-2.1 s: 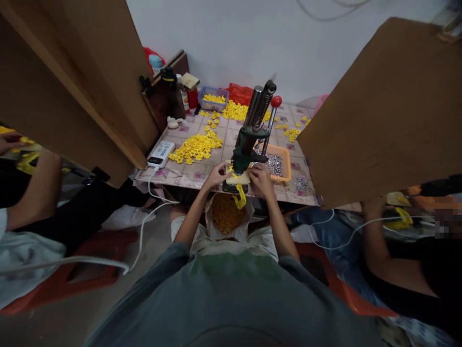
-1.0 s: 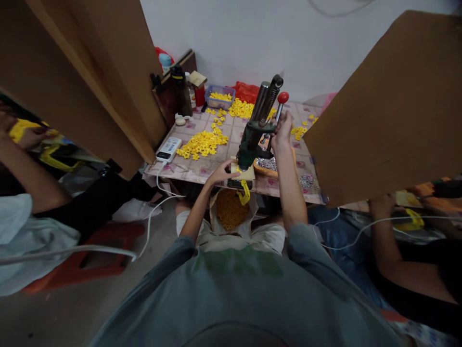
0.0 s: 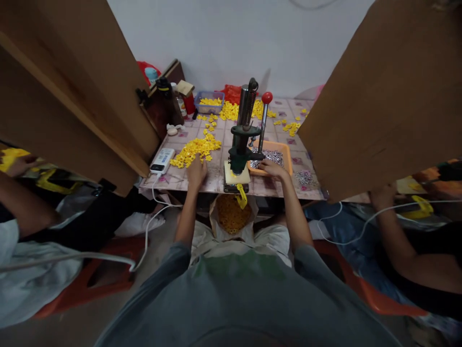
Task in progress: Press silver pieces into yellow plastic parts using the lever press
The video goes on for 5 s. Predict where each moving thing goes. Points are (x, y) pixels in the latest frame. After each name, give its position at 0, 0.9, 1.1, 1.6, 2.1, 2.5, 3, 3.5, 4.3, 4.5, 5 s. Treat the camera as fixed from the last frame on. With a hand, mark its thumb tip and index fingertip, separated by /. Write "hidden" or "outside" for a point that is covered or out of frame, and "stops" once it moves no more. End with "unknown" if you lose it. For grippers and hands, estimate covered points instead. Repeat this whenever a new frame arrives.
press lever with red knob: (263, 122) (263, 122) (263, 122) (263, 122) (274, 154) (264, 124) stops
small yellow plastic part: hidden hidden hidden hidden hidden hidden (223, 161) (233, 174) stops
left hand: (206, 159)/(202, 156) (234, 179)/(232, 174) (233, 178)/(232, 173) (235, 180)/(233, 174) (213, 163)/(209, 159) (204, 162)/(201, 158) (224, 164)/(220, 160) (235, 178)/(231, 170) (236, 180)/(232, 175) (235, 177)/(231, 170) (212, 161)/(209, 157)

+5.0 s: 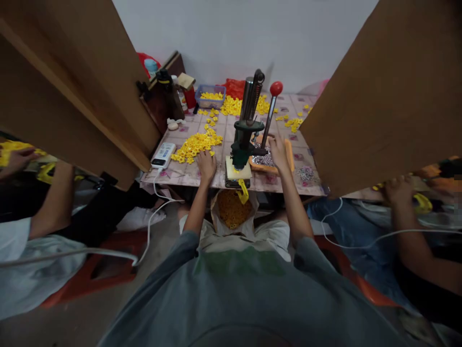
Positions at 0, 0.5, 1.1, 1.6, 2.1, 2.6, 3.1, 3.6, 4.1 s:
small yellow plastic part: hidden (222, 157) (228, 162) (230, 160) (228, 164) (230, 163) (235, 175) stops
left hand: (214, 156)/(211, 153) (222, 156)/(224, 164) (229, 161)/(225, 171) (233, 165)/(235, 159) (232, 165)/(234, 164) (232, 167)/(232, 159) (237, 179)/(236, 173) (236, 172)/(234, 166) (213, 153)/(210, 150)
right hand: (270, 139)/(264, 138) (255, 161)/(254, 162) (257, 158)/(258, 162) (260, 157)/(260, 160) (251, 164)/(248, 164) (237, 177)/(234, 178) (239, 178)/(235, 177) (286, 93)/(263, 95) (276, 142)/(269, 138)

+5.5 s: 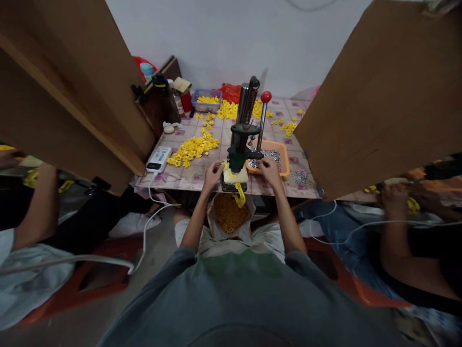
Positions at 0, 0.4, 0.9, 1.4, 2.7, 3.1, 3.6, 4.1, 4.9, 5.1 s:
press lever with red knob: (262, 123) (262, 123) (262, 123) (262, 123) (255, 184) (255, 182) (256, 182) (256, 180) (255, 176) (263, 121)
small yellow plastic part: (224, 165) (227, 171) (232, 177) (232, 176) hidden hidden hidden hidden hidden (232, 176)
left hand: (224, 163)/(223, 163) (228, 174)/(227, 168) (233, 182)/(232, 176) (233, 180)/(230, 174) (221, 164)/(224, 164) (221, 164)/(223, 166) (222, 165)/(223, 167) (226, 171)/(226, 164) (235, 179)/(232, 173) (236, 178)/(232, 173)
right hand: (257, 160)/(254, 164) (239, 173)/(237, 173) (235, 180)/(232, 179) unknown

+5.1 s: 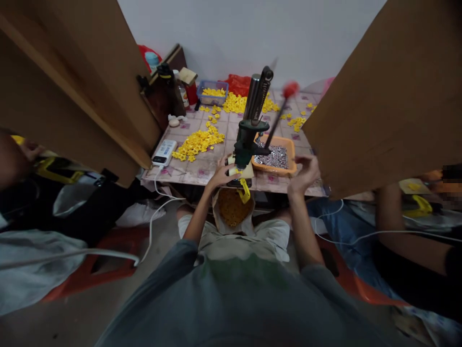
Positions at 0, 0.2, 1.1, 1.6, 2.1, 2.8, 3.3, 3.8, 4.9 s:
small yellow plastic part: hidden hidden (202, 158) (218, 159) (233, 166) (235, 171) stops
left hand: (241, 174)/(238, 169) (239, 180)/(238, 175) (207, 159)/(203, 155) (223, 160)/(221, 159) (234, 161)/(234, 160) (238, 174)/(236, 167) (240, 176)/(239, 171) (239, 175)/(235, 161) unknown
right hand: (312, 161)/(291, 159) (284, 148)/(281, 152) (268, 155)/(268, 161) (271, 156)/(270, 159) (248, 171)/(245, 171) (242, 174)/(238, 172) (248, 172)/(243, 169) (314, 80)/(276, 83) (261, 155)/(264, 152)

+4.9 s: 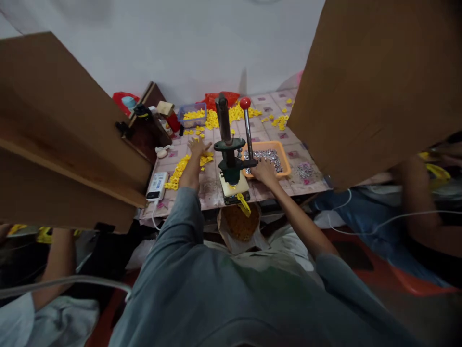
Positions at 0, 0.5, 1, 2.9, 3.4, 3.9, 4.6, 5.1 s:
press lever with red knob: (248, 130) (248, 130) (248, 130) (248, 130) (248, 130) (248, 130) (248, 130) (264, 138)
small yellow plastic part: hidden hidden hidden (220, 175) (223, 180) (230, 187) stops

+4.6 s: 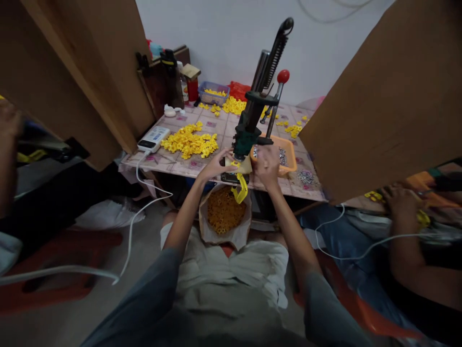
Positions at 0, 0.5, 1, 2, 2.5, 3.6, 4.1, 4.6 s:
press lever with red knob: (275, 107) (295, 113) (277, 105) stops
left hand: (237, 167)/(235, 150) (236, 167)/(231, 144) (226, 153)/(226, 158) (236, 164)/(234, 156) (235, 169)/(236, 162) (213, 156)/(212, 152) (214, 155)/(215, 150) (224, 146)/(224, 140)
right hand: (261, 151)/(252, 144) (310, 113)/(276, 111) (270, 145)/(269, 150) (254, 158)/(252, 161) (243, 168)/(236, 168) (283, 125)/(274, 124) (261, 153)/(261, 159) (261, 156)/(265, 156)

